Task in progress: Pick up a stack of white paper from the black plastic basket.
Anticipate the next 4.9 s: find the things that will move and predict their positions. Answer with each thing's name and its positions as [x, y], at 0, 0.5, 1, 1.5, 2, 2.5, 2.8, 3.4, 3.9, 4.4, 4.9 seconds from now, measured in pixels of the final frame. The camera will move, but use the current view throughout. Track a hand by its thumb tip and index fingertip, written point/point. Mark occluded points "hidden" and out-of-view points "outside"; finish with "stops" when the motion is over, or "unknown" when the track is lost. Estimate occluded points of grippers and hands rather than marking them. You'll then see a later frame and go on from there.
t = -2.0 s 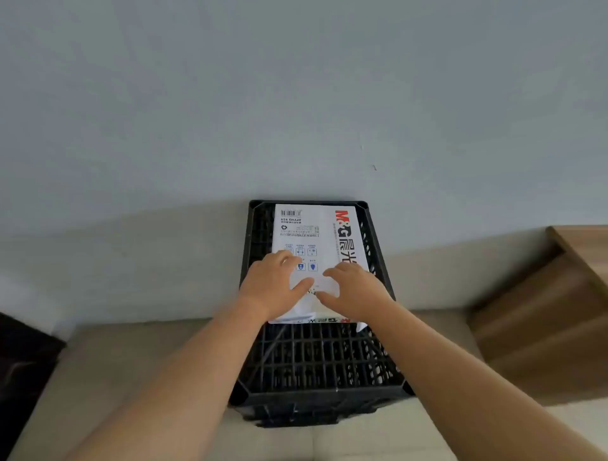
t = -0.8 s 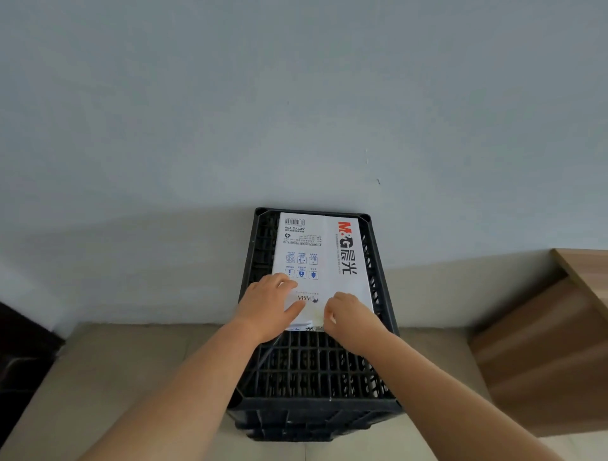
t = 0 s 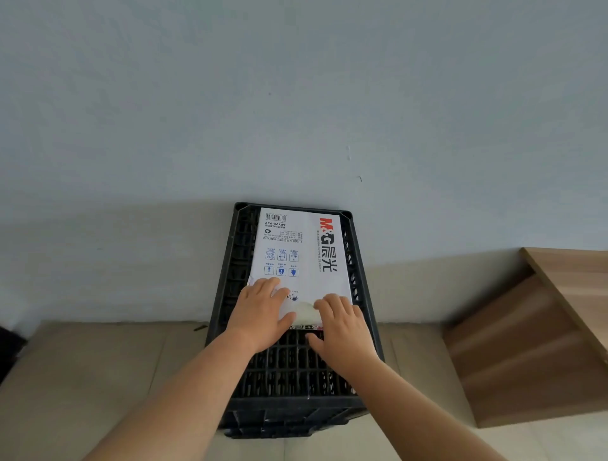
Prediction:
left hand: [295, 309]/[288, 284] [287, 303]/[281, 280] [290, 316]/[283, 289] [286, 326]/[277, 293] [290, 330]/[275, 289] [290, 342]/[282, 305] [294, 334]/[289, 310] [297, 341]/[295, 319] [308, 316]/[304, 314] [303, 307]/[300, 284] [287, 320]/[285, 309]
right hand: [309, 334]/[316, 308] [309, 319]/[310, 318] [309, 369]/[307, 369] [326, 329]/[332, 305] [343, 338]/[354, 298] [354, 341]/[363, 302] [353, 341]/[361, 302] [347, 330]/[355, 301] [347, 333]/[357, 302] [325, 304]/[337, 271] [326, 303]/[338, 271]

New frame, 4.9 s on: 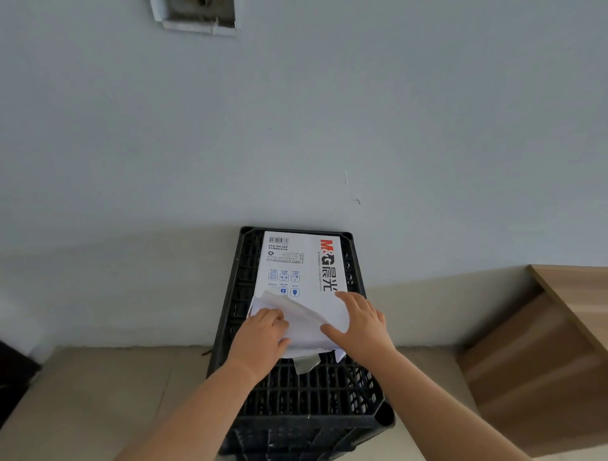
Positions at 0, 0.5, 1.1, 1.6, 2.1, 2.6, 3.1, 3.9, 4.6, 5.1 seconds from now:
white M&G paper ream wrapper: [302, 285] [302, 285] [302, 286] [302, 287] [303, 292] [300, 299] stops
stack of white paper sheets: [302, 337] [299, 339] [304, 337] [307, 340] [308, 361] [310, 394] outside outside hidden hidden
left hand: [288, 338]/[286, 327] [289, 328]/[288, 327] [283, 331]/[284, 330] [274, 331]/[284, 325] [269, 379]/[285, 356] [273, 391]/[274, 392] [240, 383]/[239, 375] outside/[257, 457] outside [257, 451]/[264, 407]
right hand: [324, 321]/[336, 289] [324, 320]/[335, 288] [325, 320]/[337, 288] [323, 323]/[334, 288] [320, 338]/[329, 307] [356, 360]/[361, 347] [358, 406]/[352, 386] outside/[365, 455] outside [437, 455]/[447, 413]

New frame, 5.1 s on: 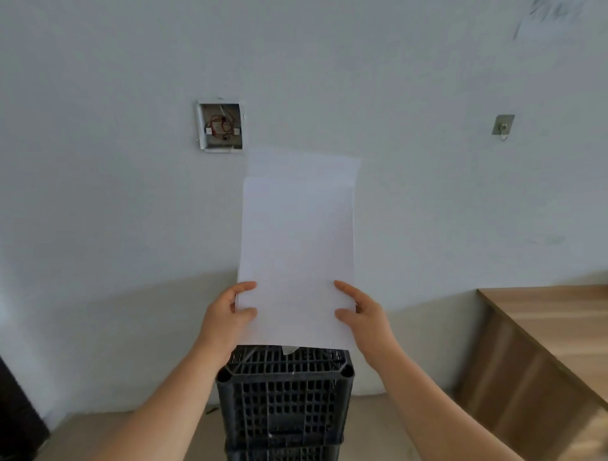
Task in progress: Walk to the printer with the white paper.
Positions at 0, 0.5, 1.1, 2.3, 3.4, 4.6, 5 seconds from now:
stack of white paper sheets: [297, 255] [327, 245] [509, 255] outside outside outside outside
left hand: [255, 313]/[258, 284] [287, 289]/[291, 266] [451, 293]/[463, 269] outside outside outside outside
right hand: [338, 314]/[334, 285] [361, 297]/[358, 271] [553, 318]/[555, 289] outside outside outside outside

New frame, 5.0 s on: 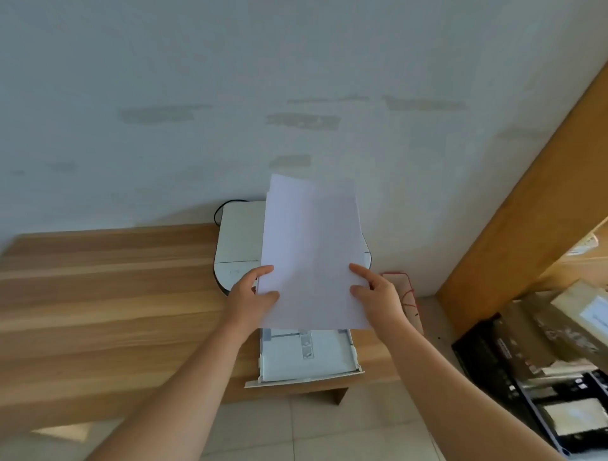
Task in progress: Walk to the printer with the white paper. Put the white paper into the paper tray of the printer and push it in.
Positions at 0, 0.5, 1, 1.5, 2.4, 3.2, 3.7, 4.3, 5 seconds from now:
stack of white paper sheets: [313, 255] [311, 291] [305, 334] [312, 376] [317, 387] [314, 370] [312, 373] [310, 363] [309, 353]
left hand: [276, 290]/[274, 265] [277, 334]/[273, 307] [269, 371]/[265, 346] [278, 422]/[272, 394] [284, 437]/[278, 413] [285, 416]/[278, 394] [276, 423]/[280, 420] [296, 415]/[269, 380] [297, 416]/[280, 375]
right hand: [355, 287]/[350, 265] [355, 314]/[347, 294] [349, 353]/[342, 339] [357, 403]/[349, 389] [365, 412]/[355, 395] [361, 398]/[352, 385] [352, 403]/[354, 401] [349, 387]/[358, 380] [338, 415]/[346, 371]

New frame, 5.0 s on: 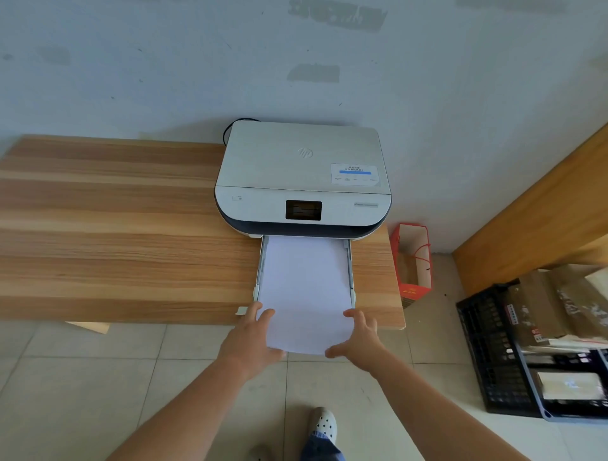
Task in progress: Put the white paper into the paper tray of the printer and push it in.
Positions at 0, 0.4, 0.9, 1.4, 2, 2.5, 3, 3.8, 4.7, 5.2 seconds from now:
stack of white paper sheets: [306, 292] [305, 284] [305, 282] [305, 274] stops
left hand: [285, 348]/[273, 308] [284, 332]/[274, 302] [284, 330]/[281, 308] [273, 326]/[276, 320] [269, 322]/[280, 305] [281, 306]/[289, 283] [284, 304]/[291, 282] [282, 310]/[289, 282] [281, 308]/[290, 287] [272, 311]/[275, 304]
right hand: [326, 353]/[342, 314] [332, 341]/[331, 302] [326, 336]/[322, 307] [329, 306]/[323, 304] [333, 311]/[324, 294] [327, 312]/[325, 295] [321, 309]/[321, 292] [316, 305]/[314, 278] [317, 311]/[314, 282] [319, 311]/[316, 297]

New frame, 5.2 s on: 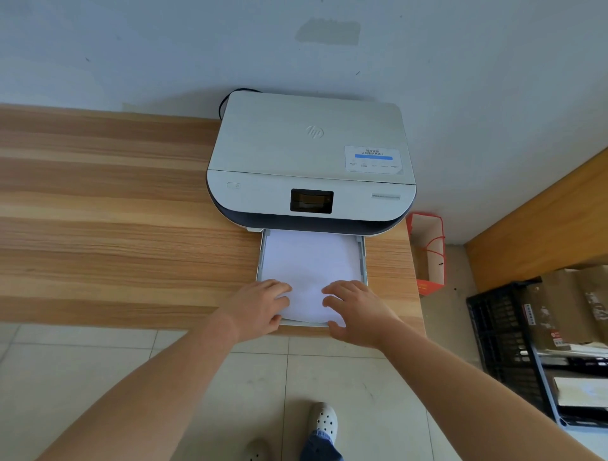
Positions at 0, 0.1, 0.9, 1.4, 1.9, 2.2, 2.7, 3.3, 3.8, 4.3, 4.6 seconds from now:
left hand: [273, 320]/[277, 311] [273, 317]/[273, 313] [277, 316]/[275, 317] [271, 329]/[274, 328] [267, 325]/[270, 327] [268, 318]/[272, 319] [270, 306]/[273, 305] [275, 326]/[276, 326] [279, 321]/[285, 322] [267, 328]/[281, 322] [281, 339]/[284, 335]
right hand: [328, 322]/[324, 304] [332, 322]/[329, 311] [338, 326]/[337, 323] [342, 326]/[344, 332] [328, 335]/[327, 325] [333, 317]/[330, 311] [334, 305]/[335, 300] [320, 311]/[319, 286] [321, 308]/[324, 283] [312, 311]/[305, 281] [310, 311]/[304, 283]

